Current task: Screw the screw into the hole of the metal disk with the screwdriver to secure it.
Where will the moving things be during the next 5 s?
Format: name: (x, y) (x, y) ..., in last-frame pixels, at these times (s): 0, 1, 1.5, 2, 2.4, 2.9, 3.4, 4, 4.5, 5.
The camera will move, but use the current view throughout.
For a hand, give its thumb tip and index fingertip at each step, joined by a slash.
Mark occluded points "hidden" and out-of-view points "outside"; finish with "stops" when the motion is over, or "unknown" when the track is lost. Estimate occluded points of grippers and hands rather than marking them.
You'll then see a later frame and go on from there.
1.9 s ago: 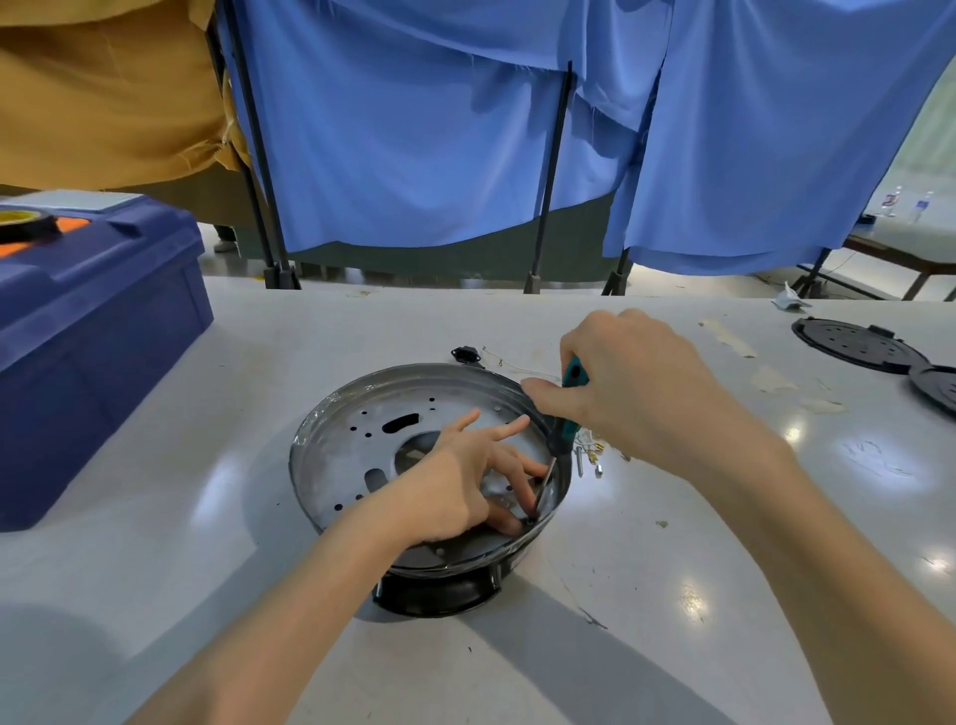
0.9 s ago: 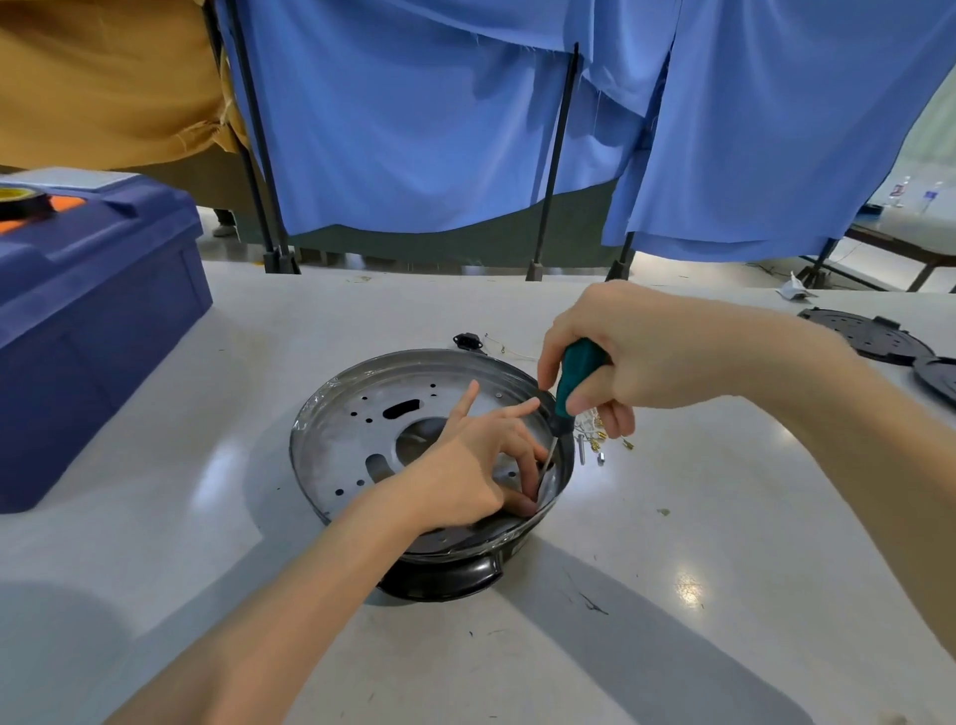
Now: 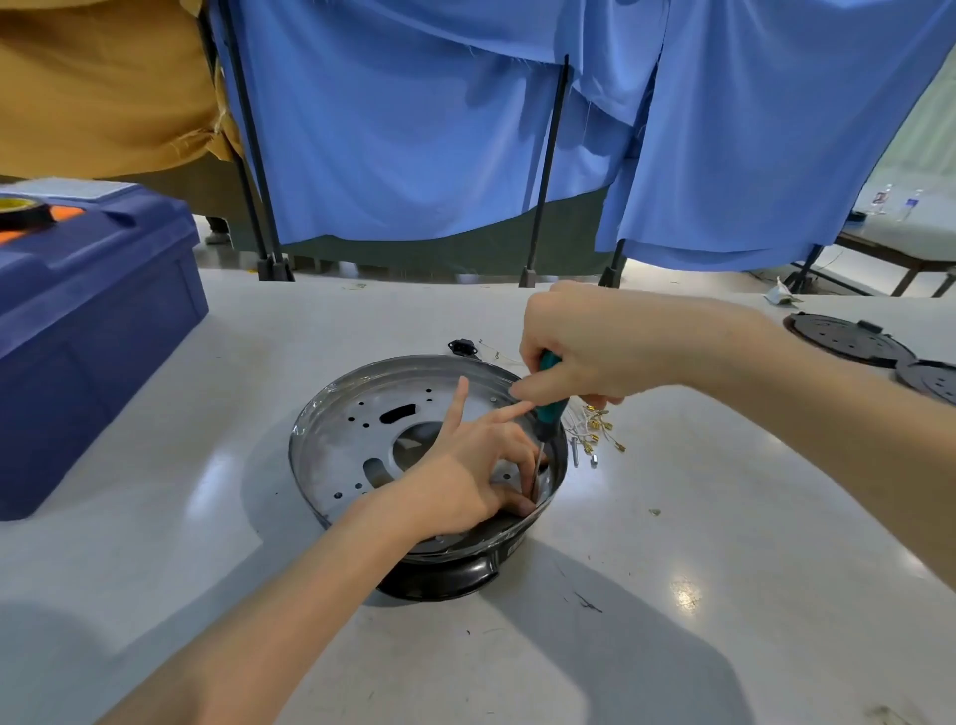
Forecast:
teal-handled screwdriver: (547, 425) (556, 415) (540, 418) (541, 418) (549, 417) (550, 415) (548, 416) (533, 419) (688, 333) (627, 497)
left hand: (528, 500)/(525, 493) (568, 426)/(588, 423) (566, 424)/(558, 448) (564, 426)/(562, 436) (564, 426)/(561, 453) (561, 423)/(569, 432) (565, 424)/(571, 436) (554, 505)/(529, 486) (536, 506)/(527, 502) (535, 503)/(522, 486)
right hand: (515, 384)/(567, 385) (506, 404)/(538, 381) (494, 357)/(569, 382) (507, 375)/(546, 376) (495, 363)/(550, 362) (498, 340)/(561, 377) (513, 348)/(586, 376) (490, 349)/(552, 377) (709, 247)/(707, 289) (550, 407)/(555, 460)

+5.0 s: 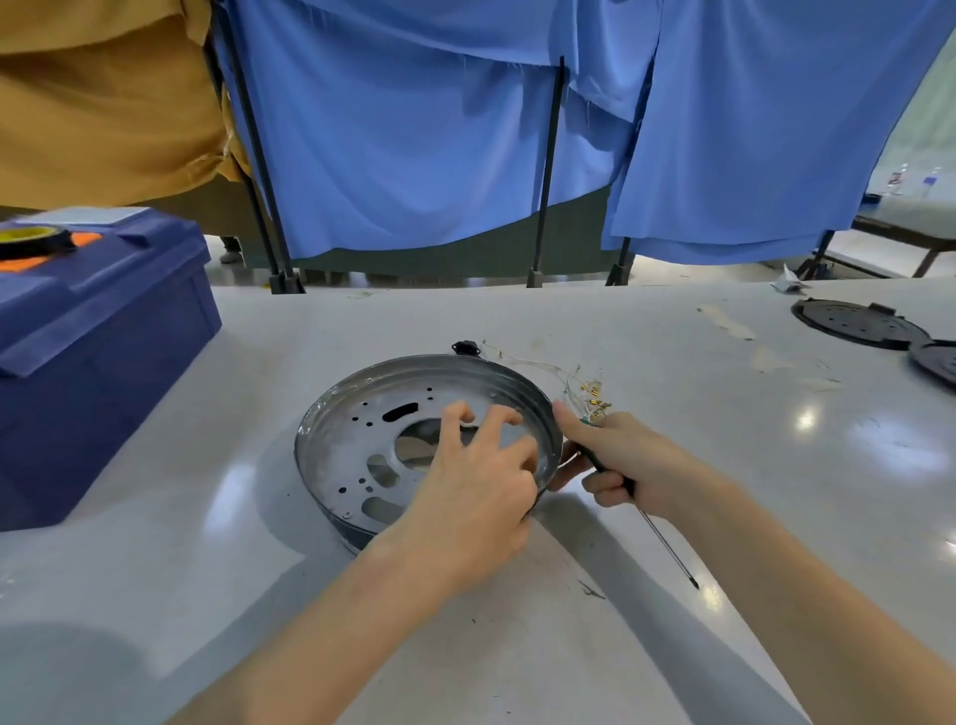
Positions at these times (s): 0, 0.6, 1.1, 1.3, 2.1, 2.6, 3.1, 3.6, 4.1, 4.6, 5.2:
teal-handled screwdriver: (627, 487) (572, 502) (510, 491) (505, 494) (531, 487) (545, 503) (536, 517) (606, 488) (618, 472) (573, 406) (556, 394)
round black base with perforated metal disk: (427, 456) (413, 416) (440, 399) (441, 400) (436, 405) (434, 408) (431, 415) (426, 449) (427, 460) (436, 467) (442, 473)
left hand: (534, 495)/(522, 480) (501, 381)/(488, 368) (514, 349)/(502, 349) (523, 357)/(506, 354) (526, 356)/(517, 357) (538, 385)/(515, 382) (529, 410)/(512, 399) (502, 516)/(479, 507) (522, 421)/(515, 429) (362, 363)/(393, 344) (372, 397)/(366, 380)
right hand: (547, 401)/(556, 454) (514, 439)/(514, 436) (495, 417)/(502, 393) (494, 428)/(503, 422) (524, 417)/(510, 413) (525, 450)/(523, 420) (522, 446)/(513, 450) (563, 456)/(557, 447) (559, 425)/(561, 431) (532, 411)/(574, 413) (530, 416)/(561, 402)

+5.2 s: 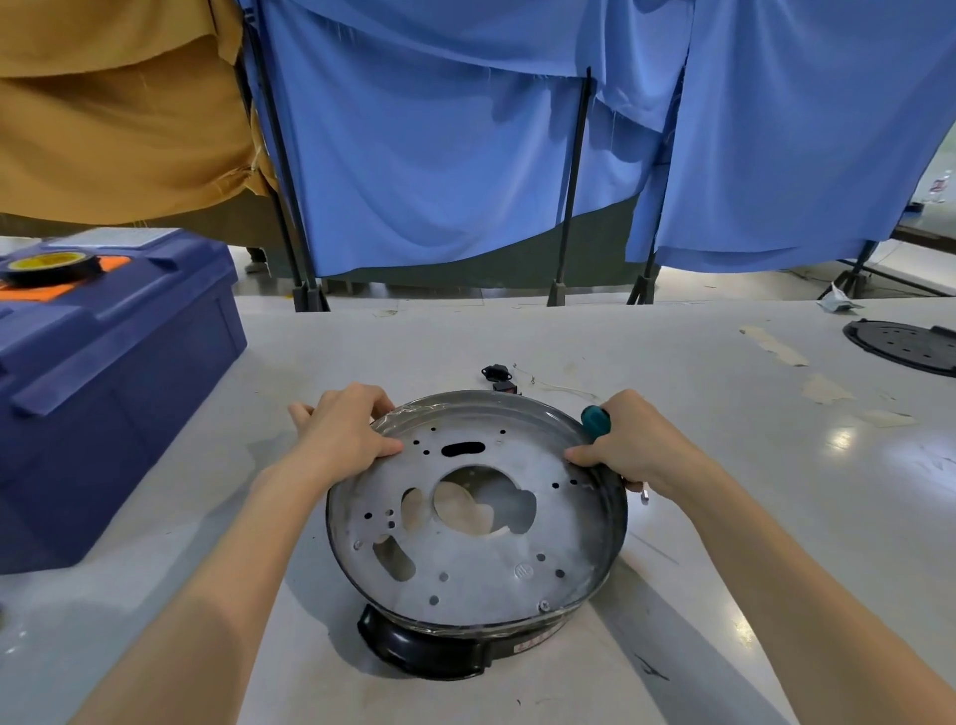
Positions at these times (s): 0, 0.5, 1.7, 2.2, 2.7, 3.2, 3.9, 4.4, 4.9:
teal-handled screwdriver: (600, 433) (592, 432) (548, 426) (652, 498) (675, 459) (655, 476) (623, 495) (608, 472) (578, 459)
round black base with perforated metal disk: (476, 520) (483, 551) (429, 595) (428, 522) (420, 521) (420, 518) (440, 442) (419, 438) (413, 428)
small silver screw: (544, 605) (532, 664) (573, 620) hidden hidden hidden hidden hidden hidden
small silver screw: hidden hidden hidden hidden hidden hidden hidden (547, 401) (527, 368)
left hand: (401, 432)/(395, 413) (417, 440)/(418, 426) (572, 529)/(521, 494) (570, 516)/(530, 511) (571, 532)/(554, 514) (570, 510)/(556, 514) (540, 359)/(529, 363) (504, 308)/(461, 335) (495, 295)/(459, 322)
right hand: (570, 456)/(606, 443) (576, 455)/(607, 442) (504, 442)/(547, 450) (573, 487)/(598, 508) (652, 483)/(680, 479) (651, 505)/(669, 492) (550, 439)/(556, 441) (543, 407)/(551, 409) (526, 384)/(528, 383)

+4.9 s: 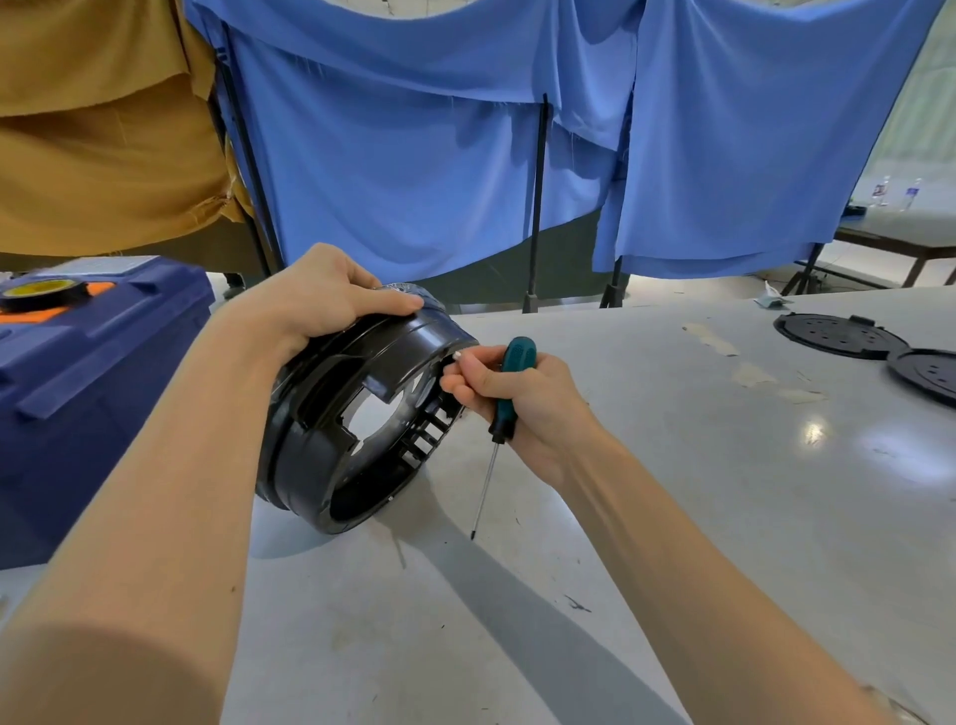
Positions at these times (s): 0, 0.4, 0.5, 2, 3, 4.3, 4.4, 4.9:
teal-handled screwdriver: (502, 428) (483, 425) (480, 427) (483, 431) (479, 409) (490, 416) (493, 423) (487, 449)
round black base with perforated metal disk: (366, 411) (371, 412) (373, 412) (379, 413) (367, 418) (378, 410) (381, 411) (391, 419)
small silver screw: (457, 356) (452, 351) (452, 353) hidden (443, 329) hidden hidden hidden
left hand: (429, 298)/(402, 322) (432, 297)/(405, 321) (432, 297)/(403, 321) (435, 296)/(401, 324) (377, 273)/(372, 311) (417, 277)/(400, 309) (418, 281)/(401, 314) (448, 298)/(396, 332)
right hand: (457, 369)/(458, 368) (449, 362)/(450, 365) (448, 363)/(450, 368) (452, 357)/(445, 372) (444, 337)/(431, 342) (442, 331)/(443, 359) (446, 340)/(448, 367) (457, 368)/(461, 382)

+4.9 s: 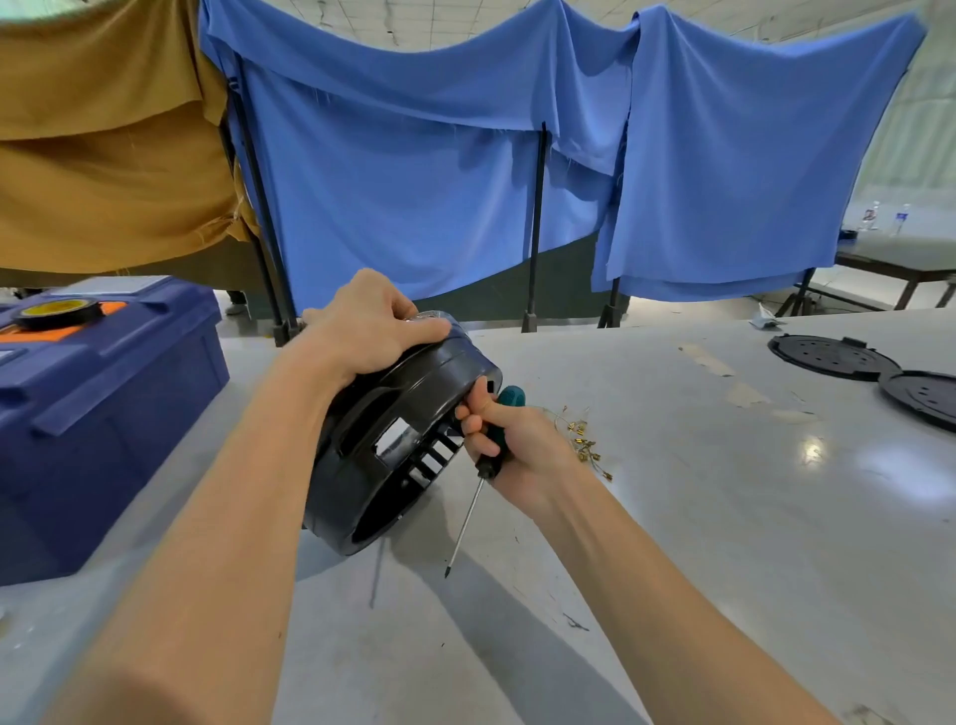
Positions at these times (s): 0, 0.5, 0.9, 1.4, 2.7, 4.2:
teal-handled screwdriver: (488, 465) (496, 493) (519, 520) (548, 556) (610, 531) (596, 448)
round black base with perforated metal disk: (396, 435) (378, 441) (361, 457) (369, 496) (396, 521) (394, 506)
left hand: (452, 319)/(401, 351) (469, 338)/(434, 359) (479, 378)/(458, 389) (487, 475)/(478, 483) (533, 502)/(477, 536) (507, 415)/(512, 406)
right hand: (460, 386)/(463, 400) (471, 434)/(472, 425) (478, 472)/(475, 473) (500, 514)/(495, 527) (560, 499)/(556, 515) (531, 427)/(537, 438)

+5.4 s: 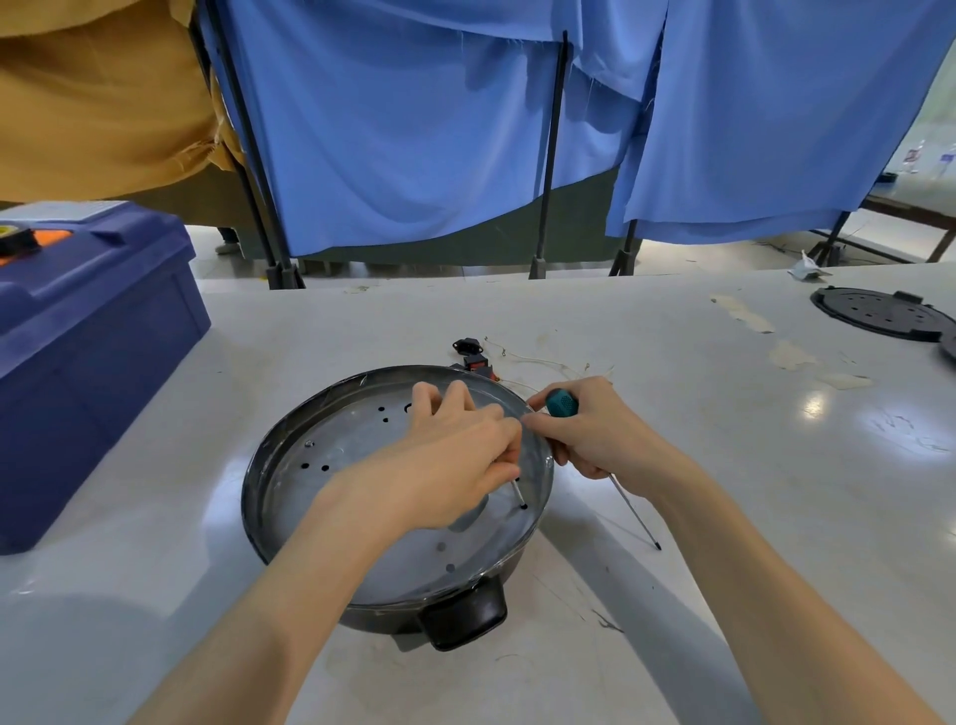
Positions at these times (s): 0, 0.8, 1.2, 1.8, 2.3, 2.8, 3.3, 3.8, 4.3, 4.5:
teal-handled screwdriver: (602, 465) (601, 467) (601, 467) (631, 417) (600, 388) (589, 398) (549, 399) (535, 409) stops
small silver screw: (518, 492) (523, 498) (524, 500) (525, 502) (529, 498) (528, 499) (527, 500) (527, 511) stops
left hand: (524, 451)/(503, 459) (536, 455)/(516, 455) (534, 456)/(538, 452) (529, 508)/(540, 489) (545, 504)/(545, 492) (543, 506)/(535, 494) (538, 503)/(536, 491) (556, 437)/(551, 465) (556, 424)/(562, 427) (560, 424)/(565, 398)
right hand: (527, 418)/(529, 425) (527, 421)/(539, 433) (534, 426)/(545, 439) (571, 325)/(582, 371) (594, 280)/(611, 348) (575, 298)/(588, 362) (564, 292)/(511, 333) (562, 318)/(502, 321) (542, 335)/(505, 315) (520, 368)/(521, 332)

